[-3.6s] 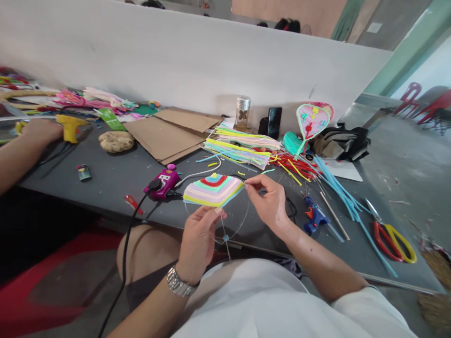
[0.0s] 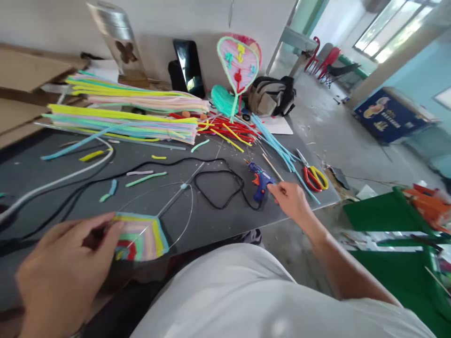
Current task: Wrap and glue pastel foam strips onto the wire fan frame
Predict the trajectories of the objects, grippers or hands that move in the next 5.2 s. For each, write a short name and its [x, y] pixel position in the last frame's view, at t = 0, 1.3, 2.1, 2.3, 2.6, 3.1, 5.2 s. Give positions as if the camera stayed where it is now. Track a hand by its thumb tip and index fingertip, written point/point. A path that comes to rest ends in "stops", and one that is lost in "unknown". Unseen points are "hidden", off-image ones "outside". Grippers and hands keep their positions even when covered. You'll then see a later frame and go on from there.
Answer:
wire fan frame with pastel strips: [151, 225] [136, 237] [132, 238] [133, 240] [132, 239] [135, 235] [129, 238]
blue hot glue gun: [261, 180] [148, 184] [147, 186] [148, 186] [147, 186] [153, 190] [153, 211]
left hand: [111, 224]/[116, 222] [110, 220]/[112, 223] [112, 218]/[109, 211] [117, 216]/[113, 217] [106, 218]/[108, 223] [101, 227]/[100, 224] [95, 228]/[93, 226]
right hand: [267, 185]/[273, 196] [123, 200]/[139, 201] [119, 206]/[136, 207] [121, 207]/[137, 206] [121, 207]/[137, 207] [126, 218]/[140, 212] [141, 229]/[166, 237]

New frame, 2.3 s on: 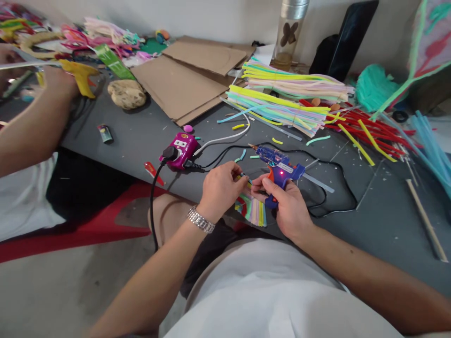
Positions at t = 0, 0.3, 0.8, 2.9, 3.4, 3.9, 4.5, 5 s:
wire fan frame with pastel strips: [252, 203] [252, 202] [253, 200] [250, 200] [250, 199] [251, 199] [254, 195] [258, 196]
blue hot glue gun: [280, 168] [279, 168] [288, 175] [271, 188] [270, 188] [272, 188] [313, 206] [296, 207]
left hand: [244, 177]/[241, 177] [240, 176]/[239, 180] [240, 183]/[237, 179] [238, 182]/[234, 179] [238, 182]/[233, 179] [238, 182]/[233, 179] [234, 185]/[235, 178] [250, 193]/[254, 193]
right hand: [263, 178]/[263, 180] [263, 179]/[264, 180] [268, 191]/[267, 187] [263, 200]/[271, 215] [263, 201]/[268, 213] [265, 202]/[264, 205] [306, 221]/[308, 224] [292, 217]/[301, 222]

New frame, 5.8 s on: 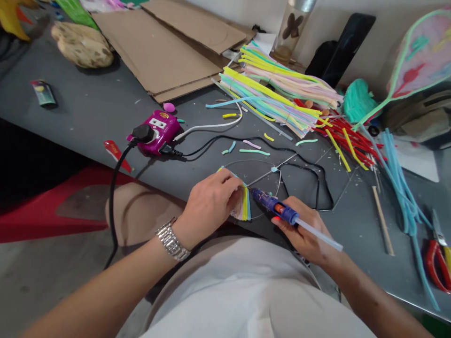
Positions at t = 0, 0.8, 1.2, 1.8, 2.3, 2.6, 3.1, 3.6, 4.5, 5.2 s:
blue hot glue gun: [276, 207] [272, 218] [273, 218] [277, 220] [303, 215] [289, 214] [282, 215] [281, 215] [281, 213] [352, 198]
left hand: [236, 190]/[240, 191] [238, 191]/[242, 190] [237, 190]/[242, 190] [238, 190]/[242, 191] [244, 219]/[246, 219] [242, 217]/[244, 222] [239, 222]/[243, 226] stops
right hand: [276, 218]/[282, 220] [280, 215]/[280, 217] [279, 214]/[282, 218] [285, 217]/[278, 208] [301, 234]/[295, 232] [291, 229]/[289, 238] [284, 225]/[274, 226] [283, 225]/[272, 223] [284, 225]/[296, 245] [351, 208]/[346, 208]

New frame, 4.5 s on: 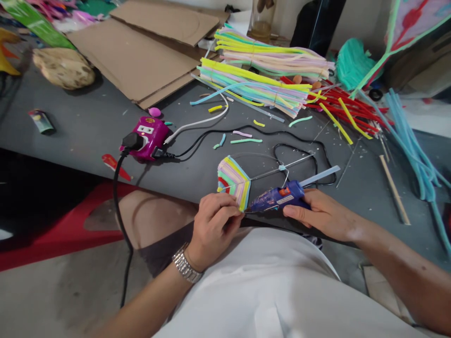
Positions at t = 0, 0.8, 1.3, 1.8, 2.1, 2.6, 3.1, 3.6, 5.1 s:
blue hot glue gun: [282, 198] [356, 171] [360, 174] stops
wooden stick: [395, 190] [395, 190] [395, 190] [435, 175] [283, 107] [236, 108] [227, 114] [224, 116] [242, 135]
left hand: [238, 211]/[240, 216] [239, 212]/[241, 214] [242, 213]/[240, 210] [225, 200]/[227, 199] [231, 179]/[233, 166] [231, 179]/[238, 167] stops
right hand: [282, 208]/[298, 226] [352, 181]/[349, 182] [393, 200]/[389, 209] [418, 166]/[427, 176] [254, 121]/[260, 137] [219, 134]/[230, 142] [211, 137]/[227, 146] [212, 141]/[226, 150] [223, 150]/[226, 158]

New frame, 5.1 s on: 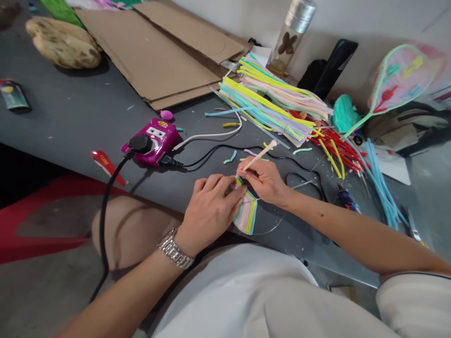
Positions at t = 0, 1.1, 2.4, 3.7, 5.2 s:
wooden stick: [256, 158] [292, 208] [302, 270] [311, 284] [296, 290]
left hand: [242, 198]/[246, 189] [246, 208]/[251, 206] [242, 222]/[252, 219] [249, 225]/[256, 223] [249, 227]/[256, 226]
right hand: [239, 170]/[239, 177] [267, 203]/[259, 204] [269, 243]/[259, 236] [276, 251]/[265, 245] [268, 251]/[257, 247]

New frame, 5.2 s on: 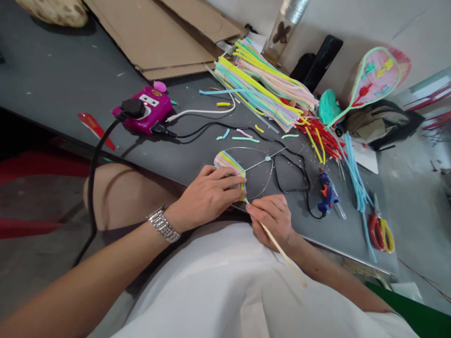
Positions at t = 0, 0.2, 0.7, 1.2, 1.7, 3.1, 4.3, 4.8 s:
wooden stick: [276, 244] [277, 243] [286, 223] [285, 226] [294, 223] [289, 216] [288, 217] [313, 186]
left hand: [238, 196]/[244, 196] [237, 196]/[244, 197] [238, 196]/[244, 196] [238, 196]/[244, 197] [237, 196]/[244, 195] [237, 195]/[242, 197] [237, 196]/[242, 197] [239, 192]/[249, 186]
right hand: [254, 215]/[244, 209] [254, 215]/[245, 210] [257, 208]/[248, 204] [256, 210]/[248, 206] [261, 208]/[252, 205] [259, 206]/[250, 205] [257, 207]/[248, 206] [303, 191]/[289, 194]

